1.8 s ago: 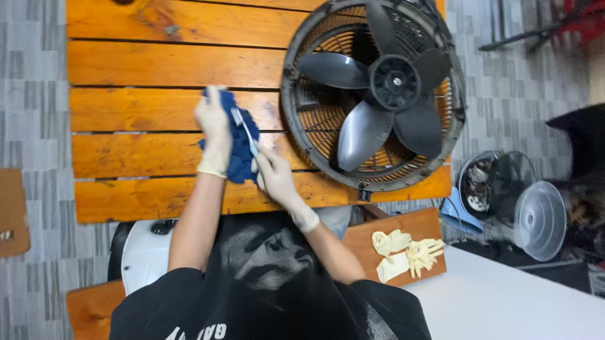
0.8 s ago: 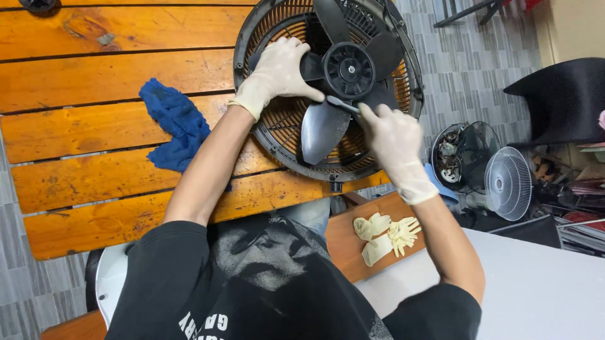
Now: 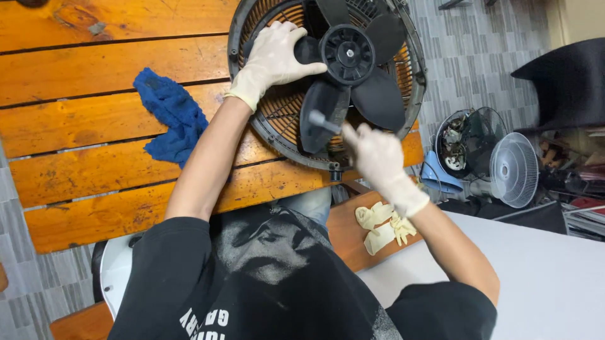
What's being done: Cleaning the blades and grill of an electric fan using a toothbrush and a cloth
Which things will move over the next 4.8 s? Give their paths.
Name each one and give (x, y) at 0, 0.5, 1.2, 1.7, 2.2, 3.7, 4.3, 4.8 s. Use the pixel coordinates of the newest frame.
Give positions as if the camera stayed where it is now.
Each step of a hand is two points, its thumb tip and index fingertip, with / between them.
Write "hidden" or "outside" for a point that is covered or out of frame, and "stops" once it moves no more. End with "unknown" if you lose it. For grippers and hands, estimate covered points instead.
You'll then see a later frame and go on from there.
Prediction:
light blue toothbrush: (338, 129) (339, 154) (364, 98) (345, 116) (375, 97) (364, 106) (358, 139) (342, 149)
left hand: (325, 69)/(305, 31) (325, 68)/(304, 32) (326, 68)/(305, 32) (326, 67)/(304, 32) (324, 68)/(304, 33) (323, 63)/(306, 35) (318, 55)/(302, 36) (309, 50)/(300, 39)
right hand: (354, 139)/(348, 127) (358, 168)/(347, 152) (373, 106)/(372, 95) (355, 121)/(355, 114) (391, 102)/(387, 98) (370, 114)/(371, 109) (366, 146)/(363, 139) (350, 155)/(350, 150)

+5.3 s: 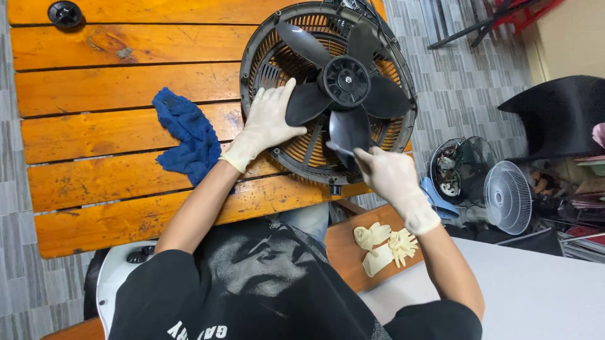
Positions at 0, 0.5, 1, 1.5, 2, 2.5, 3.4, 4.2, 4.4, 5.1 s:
light blue toothbrush: (352, 154) (240, 187) (225, 182) (221, 180) (342, 116) (334, 140) (365, 102) (386, 108) (362, 116) (399, 99)
blue cloth: (191, 134) (191, 134) (191, 134) (195, 140) (196, 146) (193, 140) stops
left hand: (307, 133)/(293, 78) (190, 158)/(182, 163) (207, 177)/(205, 171) (192, 144)/(208, 153) (199, 169)/(161, 155) (255, 172)/(217, 145) (316, 138)/(306, 86) (315, 137)/(305, 87) (315, 136)/(306, 89) (292, 101)/(304, 61)
right hand: (360, 160)/(360, 156) (248, 205)/(239, 187) (241, 193)/(229, 188) (232, 194)/(223, 182) (347, 138)/(352, 124) (339, 158)/(336, 147) (384, 97)/(377, 97) (407, 112)/(400, 107) (385, 120)/(378, 114) (414, 107)/(410, 102)

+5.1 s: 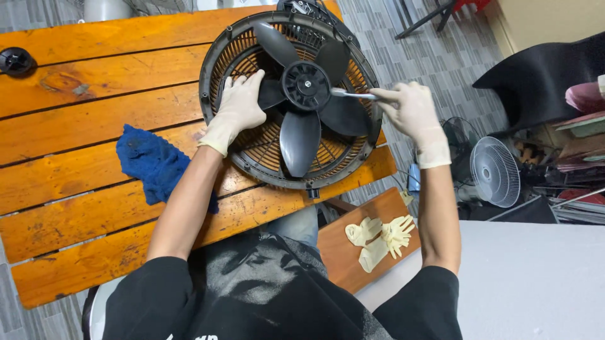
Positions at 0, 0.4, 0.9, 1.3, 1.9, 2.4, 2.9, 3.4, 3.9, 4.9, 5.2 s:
light blue toothbrush: (361, 95) (334, 108) (329, 117) (344, 116) (320, 112) (302, 110) (320, 122) (317, 120) (330, 129) (368, 115) (331, 129)
left hand: (256, 112)/(262, 71) (249, 98)/(267, 63) (247, 91)/(273, 60) (245, 85)/(253, 39) (278, 117)/(279, 80) (277, 103)/(279, 75) (291, 137)/(281, 70) (287, 136)/(281, 68) (285, 135)/(281, 68) (267, 111)/(279, 64) (296, 121)/(283, 79)
right hand: (377, 101)/(372, 97) (353, 122)/(337, 99) (342, 117)/(333, 109) (359, 120)/(352, 106) (335, 119)/(330, 109) (310, 117)/(311, 116) (331, 125)/(327, 118) (332, 128)/(321, 116) (342, 135)/(342, 126) (380, 126)/(376, 119) (345, 140)/(344, 130)

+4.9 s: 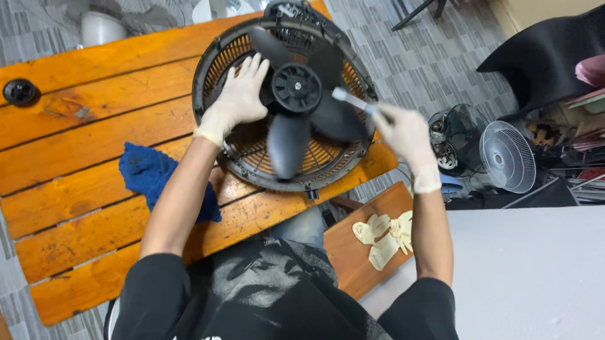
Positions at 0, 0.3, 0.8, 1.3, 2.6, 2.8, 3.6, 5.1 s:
light blue toothbrush: (361, 104) (324, 122) (304, 119) (309, 152) (326, 116) (317, 113) (315, 115) (349, 154)
left hand: (260, 109)/(267, 61) (288, 117)/(272, 76) (278, 105)/(267, 84) (276, 101)/(268, 79) (272, 98)/(270, 81) (272, 98)/(269, 81) (273, 97)/(269, 77) (255, 88)/(247, 64)
right hand: (374, 114)/(370, 107) (340, 132)/(338, 121) (313, 127)/(313, 122) (319, 157)/(316, 153) (341, 123)/(340, 115) (332, 116)/(333, 110) (328, 124)/(328, 113) (361, 172)/(359, 163)

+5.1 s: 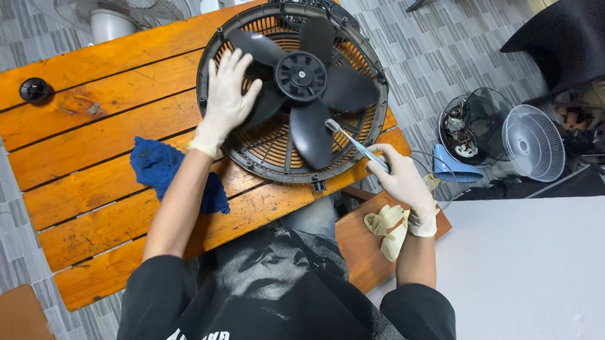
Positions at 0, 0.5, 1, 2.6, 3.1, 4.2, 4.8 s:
light blue toothbrush: (357, 144) (342, 127) (296, 107) (229, 167) (243, 175) stops
blue cloth: (163, 170) (163, 170) (163, 170) outside outside (1, 335) (136, 201)
left hand: (260, 80)/(251, 56) (274, 140)/(261, 103) (280, 145)/(274, 121) outside outside outside (119, 217)/(115, 156)
right hand: (370, 163)/(367, 154) (359, 146)/(352, 129) (310, 123)/(300, 114) (240, 209)/(238, 184) (252, 227)/(245, 204) (228, 267)/(214, 245) (198, 190)/(190, 191)

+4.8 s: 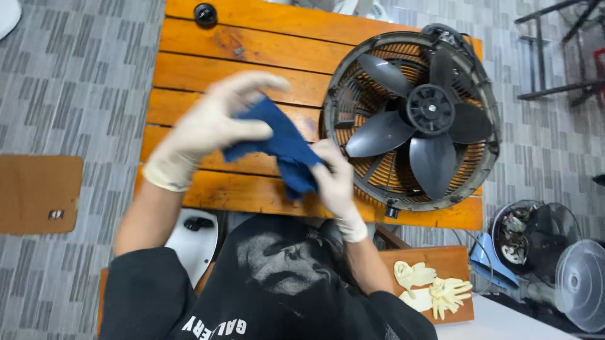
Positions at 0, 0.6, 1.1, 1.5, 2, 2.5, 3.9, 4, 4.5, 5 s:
blue cloth: (279, 140) (425, 192) (470, 164) (430, 121) (424, 135) (494, 182) (421, 135) (416, 137) (415, 143) (441, 153)
left hand: (279, 146)/(297, 98) (381, 95)/(406, 51) (386, 113)/(385, 70) (389, 113)/(388, 84) (380, 110)/(386, 88) stops
right hand: (309, 157)/(304, 154) (448, 181)/(470, 174) (499, 127)/(517, 117) (406, 132)/(408, 107) (400, 146)/(396, 122) (520, 176)/(528, 152) (407, 146)/(401, 122) (403, 157)/(384, 136) (406, 147)/(385, 135) (441, 152)/(443, 145)

